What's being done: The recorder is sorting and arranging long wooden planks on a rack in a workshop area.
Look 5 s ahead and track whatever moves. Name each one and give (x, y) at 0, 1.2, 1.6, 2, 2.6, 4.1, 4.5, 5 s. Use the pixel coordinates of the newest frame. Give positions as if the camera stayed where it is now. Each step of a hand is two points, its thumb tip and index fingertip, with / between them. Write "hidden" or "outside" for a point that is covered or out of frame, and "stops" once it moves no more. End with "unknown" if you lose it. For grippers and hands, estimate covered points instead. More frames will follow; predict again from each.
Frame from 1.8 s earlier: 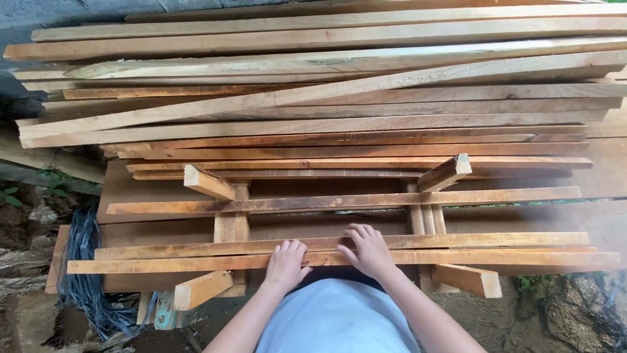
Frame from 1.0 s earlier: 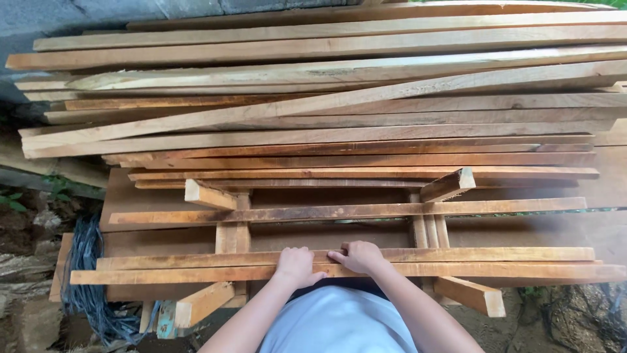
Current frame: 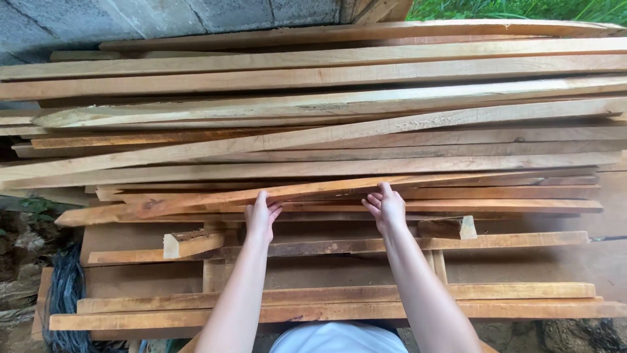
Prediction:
orange plank with dark knot: (331, 187) (328, 291) (338, 280) (326, 278) (329, 292) (327, 290) (331, 288) (326, 291)
left hand: (269, 189)/(263, 197) (288, 323)/(298, 324) (289, 288)/(285, 267) (294, 283)/(287, 267) (305, 300)/(287, 286) (303, 304)/(289, 283) (305, 304)/(290, 280) (303, 308)/(288, 284)
right hand: (380, 181)/(382, 190) (354, 295)/(358, 271) (356, 291)/(357, 271) (353, 281)/(359, 268) (343, 297)/(360, 286) (336, 297)/(349, 283) (338, 292)/(350, 278) (332, 300)/(348, 283)

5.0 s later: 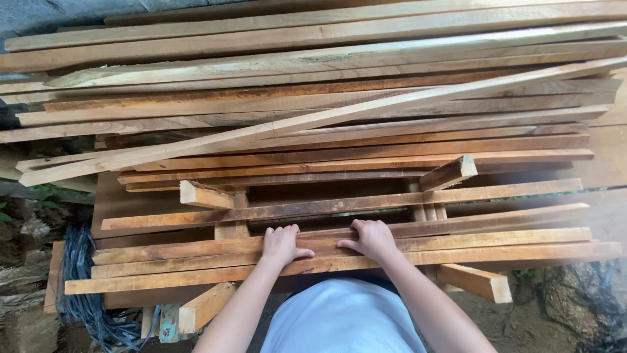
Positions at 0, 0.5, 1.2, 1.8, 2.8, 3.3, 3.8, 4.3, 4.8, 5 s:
left hand: (314, 256)/(297, 237) (312, 255)/(297, 235) (311, 257)/(293, 234) (313, 254)/(294, 231) (313, 253)/(298, 238) (312, 252)/(299, 235) (313, 275)/(314, 255) (314, 274)/(314, 256) (308, 224)/(301, 204) (298, 221)/(296, 205)
right hand: (341, 246)/(355, 231) (342, 242)/(356, 228) (336, 243)/(352, 226) (340, 238)/(355, 227) (337, 247)/(358, 236) (337, 244)/(356, 235) (333, 245)/(361, 237) (331, 241)/(360, 239) (347, 216)/(351, 202) (355, 215)/(356, 197)

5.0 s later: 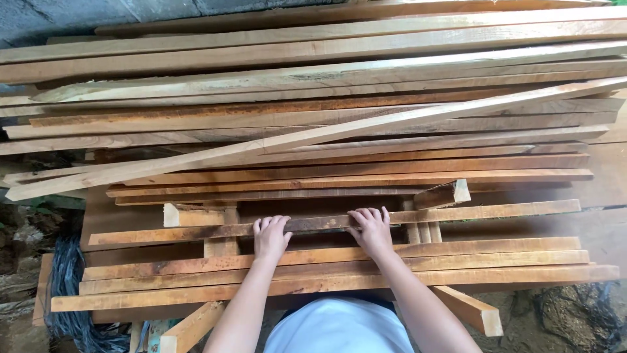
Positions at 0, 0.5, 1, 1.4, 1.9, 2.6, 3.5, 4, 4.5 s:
plank with dark-stained middle: (333, 223) (324, 280) (321, 285) (321, 285) (329, 285) stops
left hand: (290, 236)/(288, 219) (279, 292)/(278, 276) (276, 296)/(277, 276) (278, 296)/(277, 276) (291, 263)/(282, 246) (280, 201)/(275, 178) (265, 191)/(270, 175) (264, 191)/(262, 171) (296, 201)/(291, 180)
right hand: (348, 231)/(349, 212) (348, 285)/(351, 266) (349, 292)/(347, 270) (347, 291)/(344, 271) (350, 255)/(355, 243) (354, 199)/(361, 173) (363, 190)/(360, 173) (366, 179)/(367, 160) (352, 188)/(352, 167)

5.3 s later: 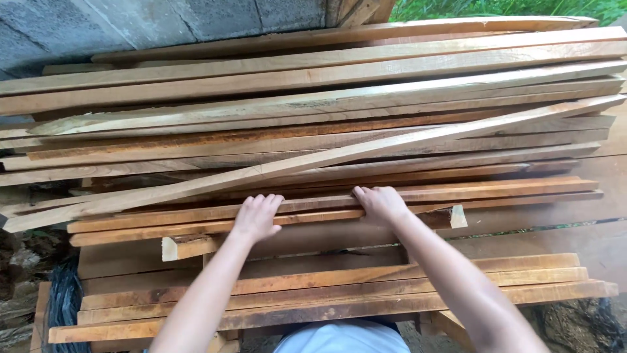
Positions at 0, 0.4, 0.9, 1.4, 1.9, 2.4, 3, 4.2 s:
reddish-orange plank: (335, 215) (330, 201) (328, 204) (327, 257) (331, 248) (336, 266) stops
orange-brown plank with bark edge: (333, 202) (328, 187) (322, 198) (316, 209) stops
left hand: (276, 229)/(278, 199) (272, 192)/(284, 178) (262, 218)/(269, 197) (271, 275)/(272, 253) (281, 260)/(278, 243) (289, 278)/(282, 260) (307, 308)/(299, 289) (310, 288)/(290, 264)
right hand: (366, 219)/(363, 196) (367, 211)/(359, 187) (368, 212)/(364, 193) (348, 268)/(355, 246) (334, 257)/(343, 239) (336, 267)/(345, 260) (339, 270)/(350, 260) (330, 273)/(344, 263)

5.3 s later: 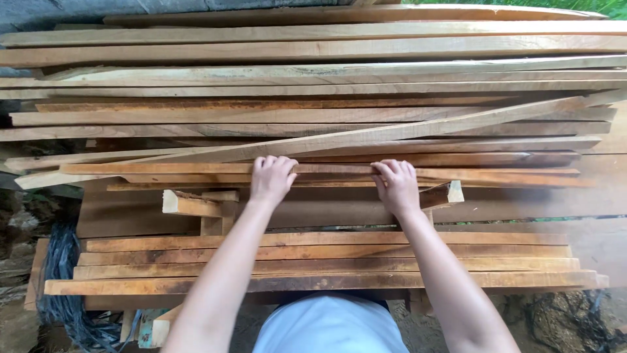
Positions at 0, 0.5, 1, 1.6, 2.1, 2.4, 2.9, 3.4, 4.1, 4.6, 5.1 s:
orange-brown plank with bark edge: (328, 169) (335, 187) (329, 246) (324, 247) (323, 242) (325, 242) (324, 242) (323, 236) (325, 224) stops
long pale curved plank: (323, 140) (323, 140) (323, 140) (323, 140) (323, 140) (323, 140) (323, 140) (323, 140) (323, 140) (325, 143) (323, 161)
left hand: (294, 175)/(294, 163) (283, 199)/(283, 182) (286, 258)/(288, 250) (285, 260)/(285, 247) (287, 250)/(287, 236) (287, 250)/(287, 236) (290, 253)/(291, 235) (289, 246)/(287, 230) (284, 225)/(280, 220) (296, 165)/(283, 135) (280, 179)/(279, 156)
right hand: (372, 178)/(373, 165) (378, 193)/(380, 176) (355, 257)/(358, 240) (353, 259)/(354, 244) (353, 251)/(354, 235) (352, 251)/(353, 235) (350, 251)/(352, 235) (348, 246)/(349, 230) (349, 214)/(354, 220) (354, 157)/(363, 125) (370, 168)/(367, 143)

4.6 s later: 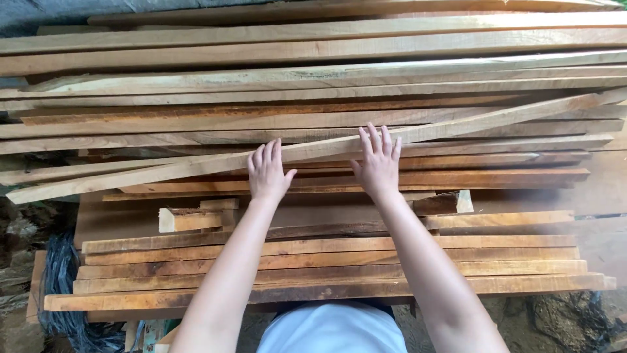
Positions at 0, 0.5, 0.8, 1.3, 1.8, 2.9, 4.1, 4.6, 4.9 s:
long pale curved plank: (323, 148) (322, 171) (330, 206) (322, 256) (321, 276) (320, 277) (321, 280) (319, 269) (315, 248)
left hand: (294, 171)/(279, 141) (278, 189)/(276, 167) (276, 216)/(274, 191) (285, 268)/(284, 250) (287, 285)/(285, 268) (299, 290)/(285, 272) (301, 307)/(289, 270) (295, 276)/(291, 265) (293, 259)/(286, 244)
right hand: (353, 161)/(362, 129) (371, 175)/(367, 151) (379, 217)/(377, 194) (361, 262)/(358, 244) (358, 277)/(360, 264) (347, 276)/(357, 266) (342, 289)/(349, 264) (343, 278)/(351, 264) (336, 257)/(345, 246)

